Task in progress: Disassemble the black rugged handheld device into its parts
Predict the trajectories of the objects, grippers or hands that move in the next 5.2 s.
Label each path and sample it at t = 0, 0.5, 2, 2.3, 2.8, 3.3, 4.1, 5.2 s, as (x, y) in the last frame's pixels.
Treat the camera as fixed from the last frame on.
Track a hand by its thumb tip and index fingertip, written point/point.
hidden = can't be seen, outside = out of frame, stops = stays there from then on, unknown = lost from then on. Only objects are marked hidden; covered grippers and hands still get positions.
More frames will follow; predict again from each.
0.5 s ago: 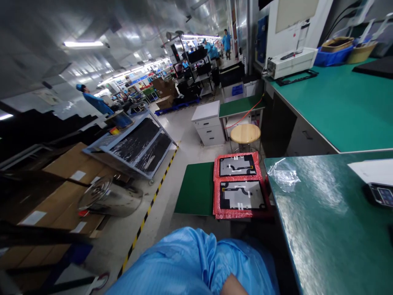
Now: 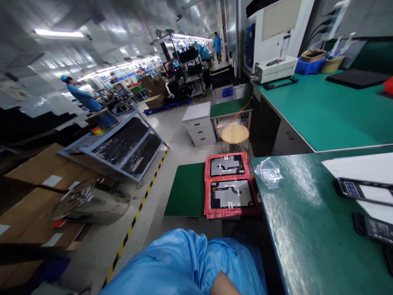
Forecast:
right hand: (210, 236)/(211, 235) outside outside unknown

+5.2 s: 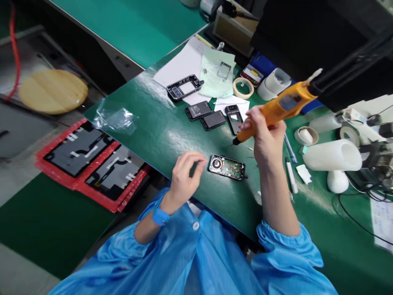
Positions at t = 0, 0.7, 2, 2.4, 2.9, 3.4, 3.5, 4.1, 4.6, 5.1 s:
orange electric screwdriver: (278, 109) (292, 159) (268, 159) (280, 161) (307, 175) (319, 161) (314, 160) (307, 157) (307, 156) (304, 156)
left hand: (204, 162)/(207, 164) (229, 186)/(226, 188) (225, 188)/(224, 189) (221, 187)/(220, 188) (220, 177)/(219, 179) (233, 179)/(233, 179) (232, 179)/(232, 179) (232, 177)/(234, 175) stops
right hand: (251, 108)/(251, 115) (331, 154)/(261, 163) (261, 158)/(225, 173) (290, 156)/(233, 177) (345, 179)/(268, 192) (374, 176)/(275, 166) (369, 175)/(273, 165) (349, 168)/(268, 158) (344, 166)/(269, 157) (342, 161)/(267, 160)

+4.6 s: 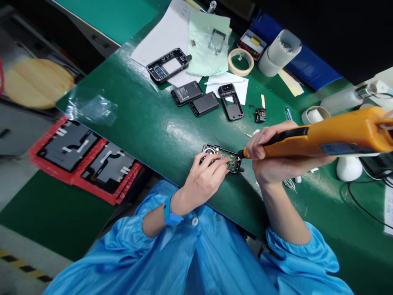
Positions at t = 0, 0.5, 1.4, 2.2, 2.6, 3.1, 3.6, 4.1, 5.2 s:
orange electric screwdriver: (316, 140) (311, 139) (311, 146) (333, 148) (320, 144) (322, 143) (337, 164) (330, 175) (306, 179)
right hand: (371, 150)/(266, 143) (370, 143)/(262, 146) (359, 152)/(265, 152) outside/(272, 154) (378, 154)/(268, 152) (382, 154)/(271, 152) outside/(275, 171) (383, 187)/(266, 182) (319, 205)/(259, 194)

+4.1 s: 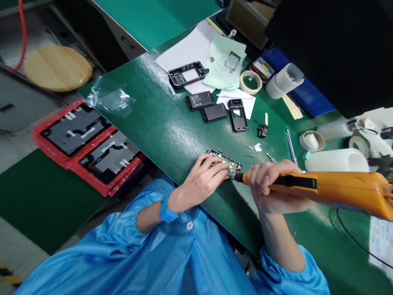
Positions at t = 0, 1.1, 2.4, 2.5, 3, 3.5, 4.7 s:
orange electric screwdriver: (319, 187) (282, 182) (269, 180) (270, 181) (273, 184) (296, 194) (321, 133)
left hand: (228, 173)/(226, 174) (225, 171)/(225, 172) (224, 170)/(225, 171) (224, 170)/(225, 172) (225, 170)/(224, 171) (228, 174)/(224, 176) (213, 134)/(210, 136)
right hand: (358, 199)/(265, 189) (309, 211)/(257, 200) (303, 189)/(253, 186) (303, 190)/(253, 187) (305, 192)/(255, 191) (336, 202)/(275, 199) (312, 151)/(284, 145)

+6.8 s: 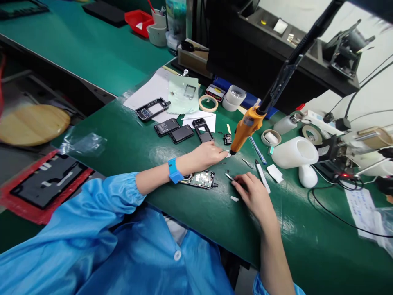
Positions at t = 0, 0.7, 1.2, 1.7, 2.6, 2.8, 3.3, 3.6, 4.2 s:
thin metal pin tool: hidden (212, 181) (209, 182) (209, 181) (212, 189) (213, 188) (211, 183) stops
left hand: (217, 155)/(221, 159) (191, 184)/(200, 172) (188, 182)/(193, 176) (187, 182)/(188, 177) stops
right hand: (233, 179)/(233, 183) (213, 183)/(209, 180) (211, 186)/(207, 186) (211, 185)/(207, 184) (217, 196)/(212, 191) (217, 194)/(213, 191) (214, 191)/(208, 185) stops

